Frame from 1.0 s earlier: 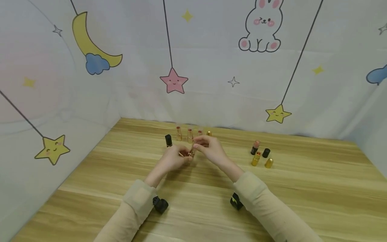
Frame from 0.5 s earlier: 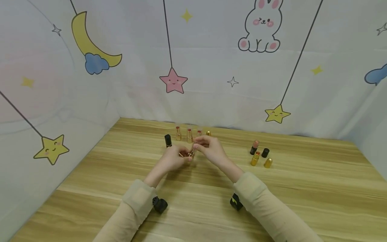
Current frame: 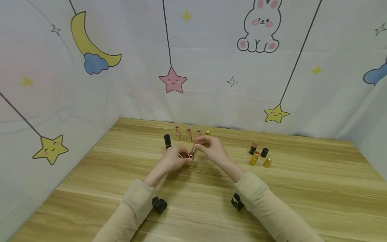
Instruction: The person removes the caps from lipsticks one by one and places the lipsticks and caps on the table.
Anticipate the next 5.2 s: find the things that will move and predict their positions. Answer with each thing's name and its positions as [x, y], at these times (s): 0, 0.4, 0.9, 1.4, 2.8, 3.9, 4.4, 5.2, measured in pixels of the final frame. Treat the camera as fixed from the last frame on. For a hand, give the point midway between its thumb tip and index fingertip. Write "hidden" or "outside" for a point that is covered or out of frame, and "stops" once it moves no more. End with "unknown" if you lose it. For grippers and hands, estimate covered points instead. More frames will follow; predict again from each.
rose-gold lipstick: [192, 153] [193, 154] [198, 157] [204, 161] [237, 166] [258, 169] stops
clear lipstick cap: [195, 147] [197, 147] [202, 149] [213, 150] [262, 165] [276, 174] stops
left hand: [189, 158] [189, 159] [194, 163] [199, 166] [232, 172] [252, 172] stops
right hand: [191, 142] [192, 142] [198, 142] [209, 144] [255, 161] [268, 167] [267, 170] [266, 171]

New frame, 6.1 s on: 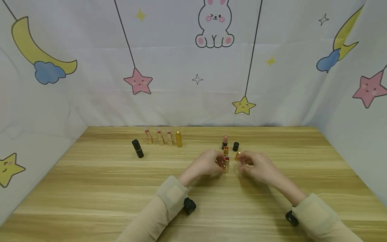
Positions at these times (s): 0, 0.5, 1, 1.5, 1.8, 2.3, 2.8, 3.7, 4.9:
left hand: [221, 167] [219, 166] [212, 165] [201, 167] [193, 169] [180, 168] [167, 167] [142, 160] [134, 148]
right hand: [234, 163] [235, 156] [231, 152] [221, 148] [210, 150] [187, 157] [171, 155] [153, 152] [138, 146]

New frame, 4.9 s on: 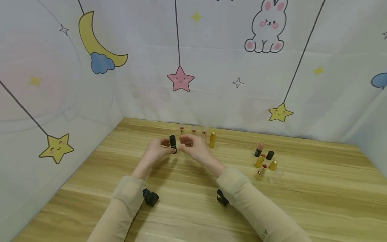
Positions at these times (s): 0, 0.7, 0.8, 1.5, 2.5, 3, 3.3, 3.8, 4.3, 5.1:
black lipstick with gold band: [174, 148] [173, 148] [174, 148] [174, 148] [176, 149] [179, 148] [181, 149] [186, 151] [191, 153] [197, 157]
black lipstick cap: [172, 140] [173, 139] [173, 140] [173, 139] [176, 140] [182, 140] [184, 140] [189, 141] [196, 143] [205, 146]
left hand: [170, 143] [172, 146] [171, 146] [172, 146] [174, 148] [177, 148] [180, 148] [184, 150] [190, 154] [196, 158]
right hand: [176, 141] [168, 136] [168, 136] [167, 137] [170, 137] [175, 137] [178, 138] [185, 138] [193, 138] [201, 142]

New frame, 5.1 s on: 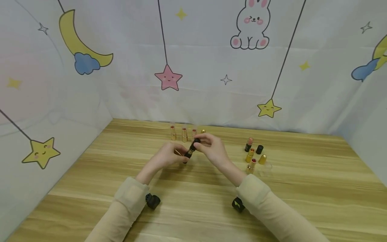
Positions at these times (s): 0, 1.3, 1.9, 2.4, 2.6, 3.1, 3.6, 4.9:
black lipstick with gold band: [188, 155] [201, 165] [211, 171] [227, 175] [231, 176] [242, 179] [250, 180] [254, 180]
black lipstick cap: [195, 144] [215, 160] [229, 168] [240, 173] [244, 174] [260, 180] [268, 181] [269, 183]
left hand: [187, 156] [197, 167] [208, 173] [223, 178] [226, 179] [238, 180] [247, 181] [249, 181]
right hand: [191, 140] [209, 157] [224, 166] [235, 171] [238, 172] [253, 177] [261, 178] [263, 181]

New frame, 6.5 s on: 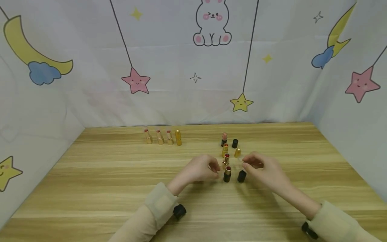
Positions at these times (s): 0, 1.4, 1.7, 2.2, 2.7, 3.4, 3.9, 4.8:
left hand: [215, 173] [183, 154] [176, 149] [173, 143] [175, 141] [176, 140] stops
right hand: [238, 162] [195, 140] [188, 137] [180, 135] [177, 132] [175, 133] stops

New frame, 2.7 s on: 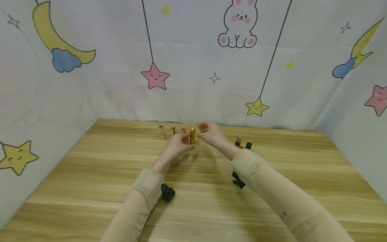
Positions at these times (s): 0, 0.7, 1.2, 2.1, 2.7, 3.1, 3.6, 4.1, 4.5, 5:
gold bullet-shaped lipstick: [192, 136] [195, 137] [194, 137] [196, 136] [199, 135] [201, 135] [203, 133] [207, 133] [210, 133] [217, 135]
left hand: [189, 139] [191, 139] [192, 141] [192, 141] [196, 140] [198, 140] [200, 138] [203, 138] [206, 138] [213, 141]
right hand: [194, 130] [190, 131] [191, 132] [192, 133] [194, 133] [196, 132] [199, 129] [202, 129] [206, 128] [213, 130]

